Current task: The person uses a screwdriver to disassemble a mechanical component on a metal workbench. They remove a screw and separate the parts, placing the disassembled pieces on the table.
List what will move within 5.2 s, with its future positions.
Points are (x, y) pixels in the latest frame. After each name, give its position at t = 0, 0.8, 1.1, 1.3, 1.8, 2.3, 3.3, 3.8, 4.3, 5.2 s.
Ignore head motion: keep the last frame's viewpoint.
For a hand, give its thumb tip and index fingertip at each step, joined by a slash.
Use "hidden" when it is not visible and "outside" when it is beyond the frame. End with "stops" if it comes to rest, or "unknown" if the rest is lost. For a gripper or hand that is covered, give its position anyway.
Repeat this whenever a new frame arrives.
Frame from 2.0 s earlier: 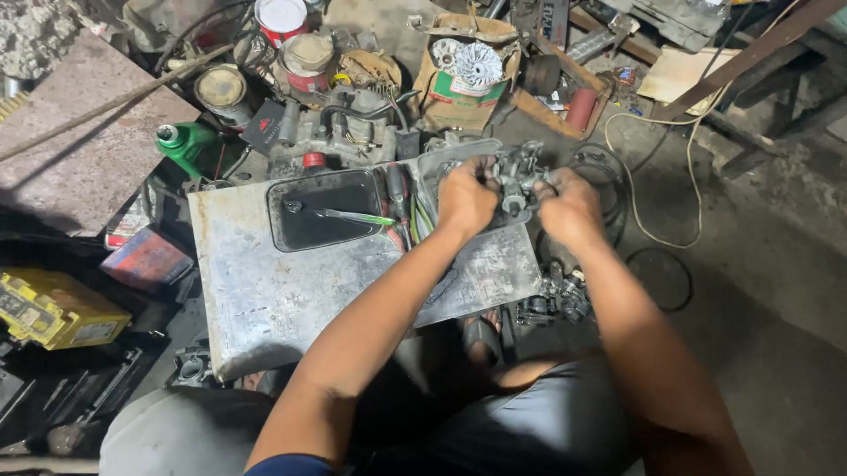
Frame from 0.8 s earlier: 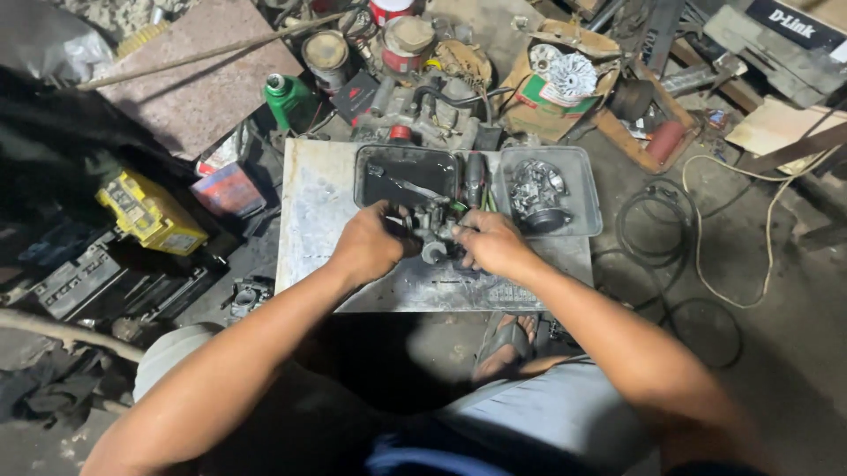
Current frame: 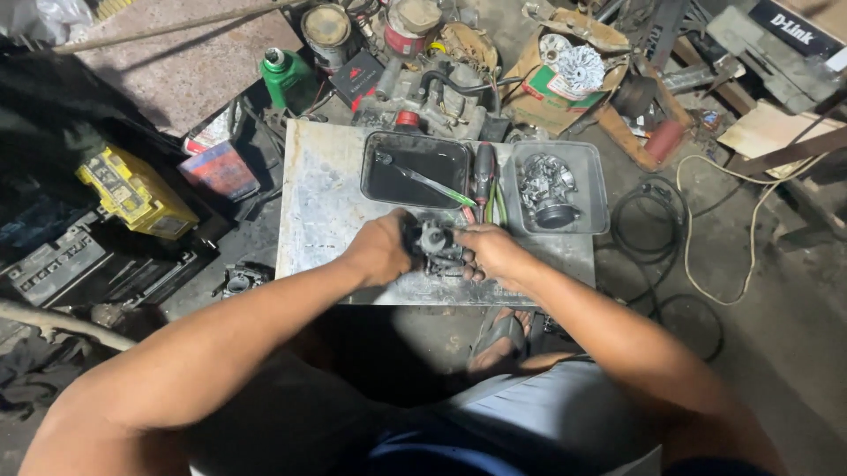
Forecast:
grey metal carburetor: (438, 246) (441, 236) (448, 236) (445, 237) (442, 237) (433, 229) (418, 228) (415, 231) (410, 233) (390, 246)
red and black screwdriver: (483, 182) (484, 177) (487, 177) (484, 177) (483, 186) (485, 189) (493, 161) (480, 200) (480, 203) (489, 196)
left hand: (411, 271)/(412, 230) (410, 265)/(412, 214) (426, 265)/(418, 216) (423, 266)/(415, 215) (419, 269)/(408, 220) (413, 255)/(418, 205) (397, 262)/(394, 205) (393, 267)/(385, 217) (384, 273)/(377, 227) (346, 245)/(343, 232)
right hand: (453, 232)/(454, 246) (472, 196)/(483, 201) (483, 185)/(489, 172) (482, 188)/(491, 167) (479, 179)/(491, 149) (472, 188)/(490, 151) (481, 184)/(516, 124) (471, 217)/(488, 187) (467, 229)/(478, 212) (477, 218)/(488, 202)

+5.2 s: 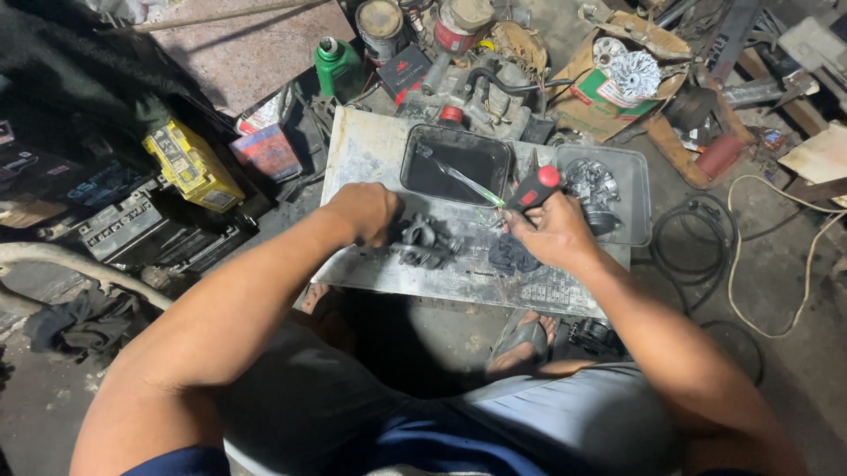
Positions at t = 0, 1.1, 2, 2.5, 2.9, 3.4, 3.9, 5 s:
grey metal carburetor: (421, 239) (436, 247) (463, 228) stops
red and black screwdriver: (524, 198) (543, 185) (559, 178) (549, 179) (549, 180) (546, 181) (542, 189) (533, 211)
left hand: (378, 234)/(377, 221) (413, 277)/(423, 218) (453, 270)/(447, 218) (454, 269)/(446, 220) (454, 265)/(445, 218) (455, 265)/(444, 217) (445, 264)/(434, 215) (446, 266)/(432, 215)
right hand: (511, 219)/(524, 204) (526, 198)/(537, 182) (539, 187)/(550, 178) (530, 192)/(542, 181) (531, 188)/(541, 182) (528, 187)/(535, 181) (522, 193)/(572, 169) (530, 205)/(557, 196)

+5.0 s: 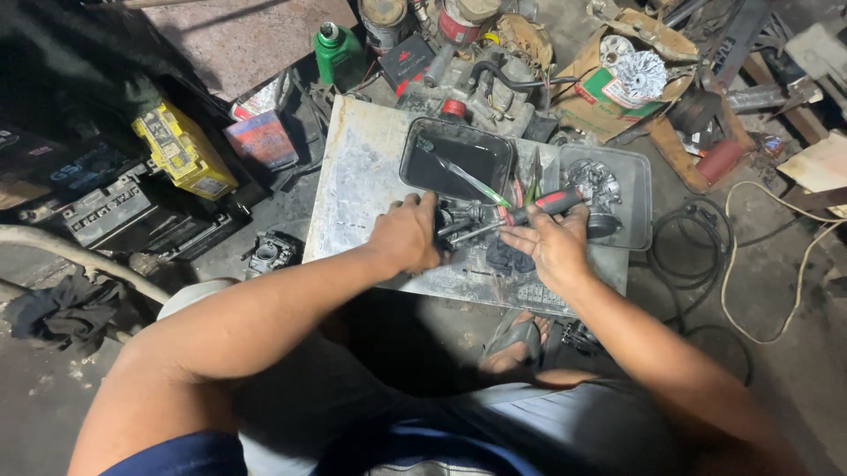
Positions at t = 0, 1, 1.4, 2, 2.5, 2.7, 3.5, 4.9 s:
red and black screwdriver: (533, 210) (548, 199) (547, 199) (548, 209) (545, 215) (546, 212) (546, 212) (546, 219)
left hand: (442, 263)/(430, 210) (464, 261)/(435, 216) (457, 265)/(435, 215) (451, 263)/(437, 215) (451, 264)/(437, 216) (450, 259)/(437, 214) (459, 258)/(440, 208) (457, 257)/(439, 211)
right hand: (531, 204)/(558, 196) (549, 193)/(572, 189) (547, 191)/(585, 179) (585, 178)/(581, 191) (581, 191)/(576, 199) (579, 198)/(579, 192) (576, 202)/(581, 190) (579, 212)/(580, 204)

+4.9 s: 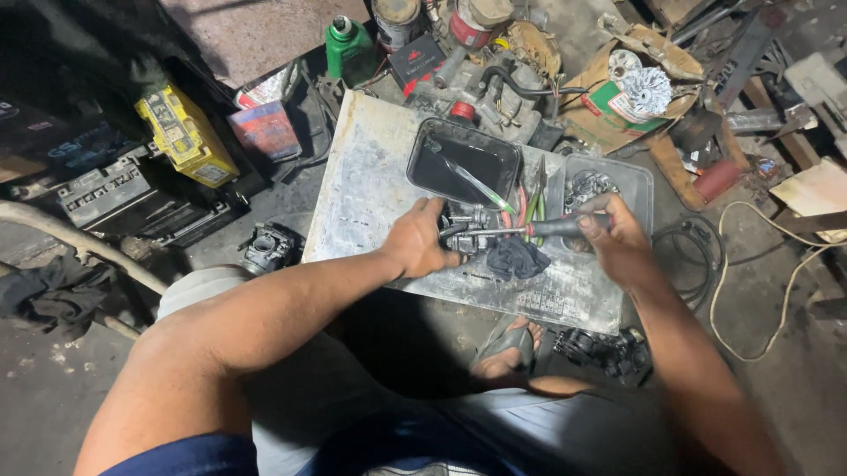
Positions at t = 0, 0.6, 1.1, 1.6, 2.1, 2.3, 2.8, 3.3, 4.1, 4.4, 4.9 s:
grey metal carburetor: (463, 230) (464, 230) (465, 229) (466, 229) (455, 224) (448, 228) (438, 228) (435, 225) (432, 216) stops
red and black screwdriver: (551, 227) (551, 230) (551, 232) (552, 228) (547, 237) (542, 244) (541, 247) (537, 249) (524, 246) (519, 247) (517, 243)
left hand: (460, 260)/(444, 213) (458, 263)/(445, 216) (459, 263)/(445, 216) (462, 265)/(445, 216) (476, 252)/(428, 202) (467, 254)/(429, 216) (455, 252)/(404, 193) (452, 250)/(414, 194) (446, 240)/(399, 185) (445, 239)/(403, 191) (443, 237)/(405, 192)
right hand: (584, 223)/(585, 214) (578, 221)/(577, 221) (585, 217)/(578, 217) (568, 237)/(586, 214) (568, 238)/(571, 227) (561, 248)/(561, 240) (551, 245)/(547, 241) (544, 252)/(544, 244) (524, 249)/(523, 245) (524, 262)/(517, 250) (523, 260)/(519, 235)

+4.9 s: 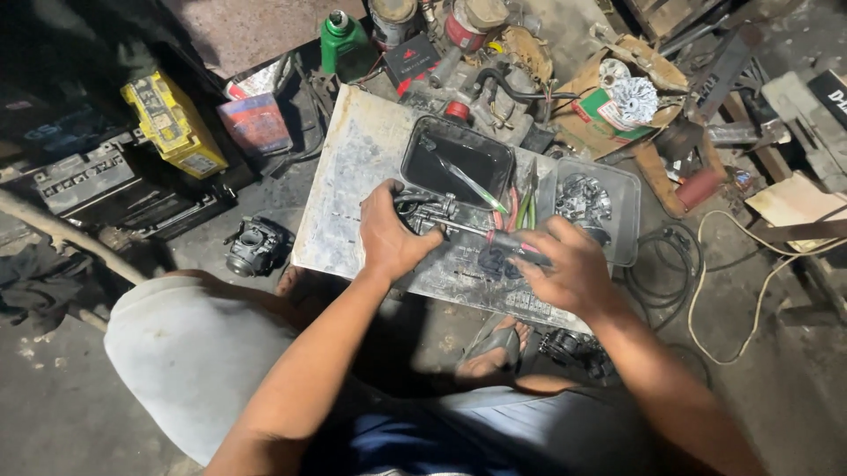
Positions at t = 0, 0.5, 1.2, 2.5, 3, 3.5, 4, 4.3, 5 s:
right hand: (516, 259)/(514, 234) (544, 227)/(533, 216) (539, 231)/(549, 211) (534, 239)/(555, 205) (540, 234)/(551, 206) (528, 248)/(552, 208) (543, 231)/(554, 210) (534, 243)/(552, 208) (539, 232)/(543, 215)

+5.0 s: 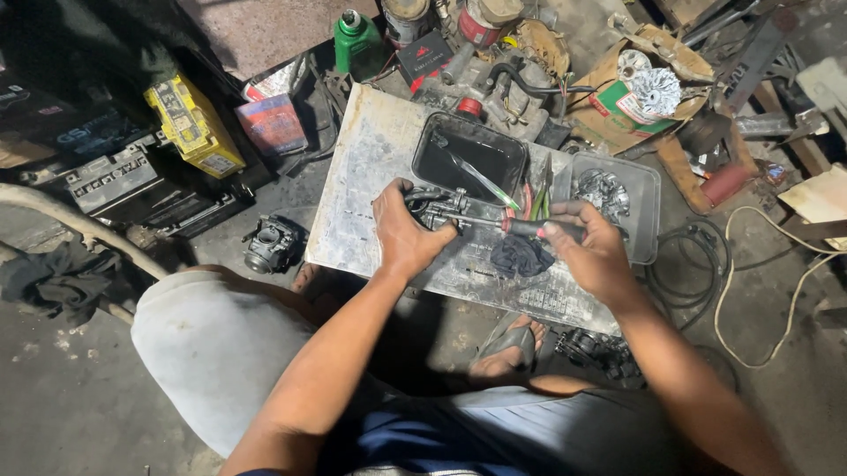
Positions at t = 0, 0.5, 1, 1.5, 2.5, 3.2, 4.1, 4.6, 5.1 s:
red and black screwdriver: (527, 227) (528, 227) (526, 231) (533, 237) (579, 216) (560, 207) (557, 226) (553, 230) (553, 237)
left hand: (451, 227)/(408, 187) (451, 228)/(408, 188) (450, 227)/(407, 185) (448, 228)/(408, 186) (437, 197)/(402, 175) (461, 197)/(418, 173) stops
right hand: (550, 230)/(555, 212) (543, 244)/(557, 222) (552, 249)/(541, 241) (553, 269)/(538, 232) (604, 217)/(615, 204) (583, 200)/(602, 187) (566, 239)/(599, 201) (582, 228)/(591, 208) (580, 238)/(587, 217)

